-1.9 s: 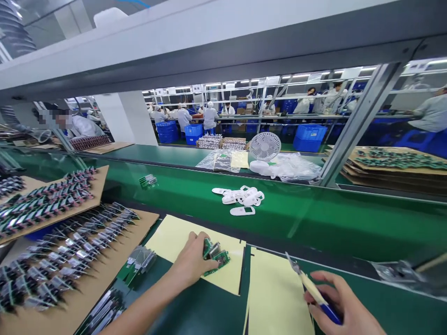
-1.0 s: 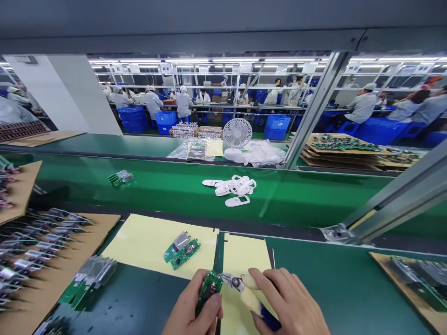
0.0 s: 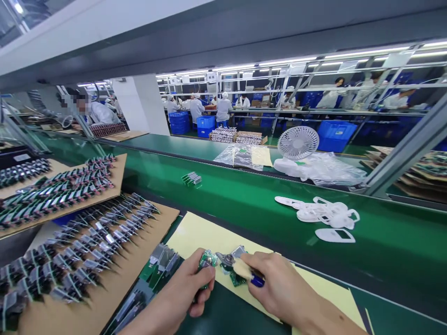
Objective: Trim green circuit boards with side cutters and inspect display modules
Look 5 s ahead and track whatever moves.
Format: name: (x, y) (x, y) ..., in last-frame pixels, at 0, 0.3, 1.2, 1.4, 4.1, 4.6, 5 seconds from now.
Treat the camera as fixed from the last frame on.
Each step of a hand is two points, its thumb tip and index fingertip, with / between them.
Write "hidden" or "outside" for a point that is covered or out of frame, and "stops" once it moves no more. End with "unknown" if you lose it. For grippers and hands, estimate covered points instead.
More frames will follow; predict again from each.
side cutters with blue and cream handles: (241, 268) (232, 239) (225, 242) (226, 245) hidden hidden hidden
green circuit board with display: (207, 262) (198, 243) (200, 242) (199, 242) hidden hidden outside
left hand: (225, 261)/(211, 260) (211, 242)/(203, 248) (206, 244)/(202, 246) (204, 245)/(199, 249) (46, 301)/outside outside (55, 321)/(51, 315)
right hand: (256, 278)/(244, 274) (242, 247)/(236, 248) (237, 252)/(230, 243) (237, 254)/(232, 258) unknown

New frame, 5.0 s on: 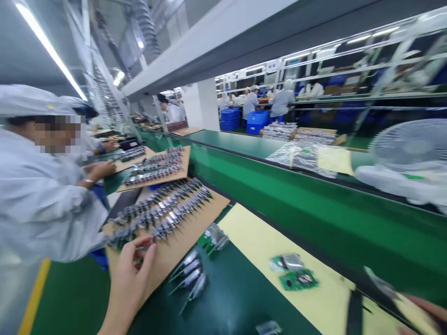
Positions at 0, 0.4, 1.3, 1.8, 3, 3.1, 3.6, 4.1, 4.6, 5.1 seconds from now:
side cutters with blue and cream handles: hidden outside outside outside (349, 320) (351, 325) (358, 309) (357, 301) (351, 297) (352, 301)
green circuit board with display: (299, 279) (299, 279) (299, 279) (305, 281) (296, 280) (295, 279) (289, 249) (300, 275) (301, 279) (302, 282)
left hand: (159, 243)/(155, 240) outside/(270, 318) (299, 310)/(297, 297) (303, 285)/(300, 270) (302, 288)/(302, 271) (299, 288)/(301, 272) (289, 265)/(287, 251) (309, 257)/(307, 263) (312, 262)/(303, 265) (313, 265)/(305, 271)

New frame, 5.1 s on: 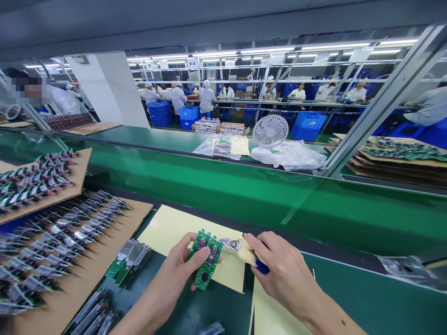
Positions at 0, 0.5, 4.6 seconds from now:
side cutters with blue and cream handles: (244, 252) (245, 257) (412, 314)
green circuit board with display: (208, 262) (199, 268) hidden
green circuit board with display: (200, 244) (191, 249) hidden
left hand: (213, 243)/(212, 249) (204, 248)/(203, 250) unknown
right hand: (258, 260)/(245, 240) (259, 262)/(248, 259) unknown

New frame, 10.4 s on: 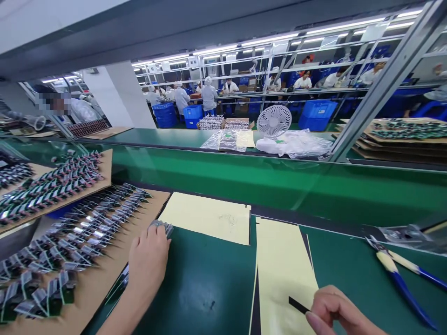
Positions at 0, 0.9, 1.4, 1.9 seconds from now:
green circuit board with display: (163, 229) (279, 291) stops
left hand: (169, 232)/(170, 238) (298, 326)/(278, 261) (293, 303)/(280, 266) (289, 288)/(278, 265)

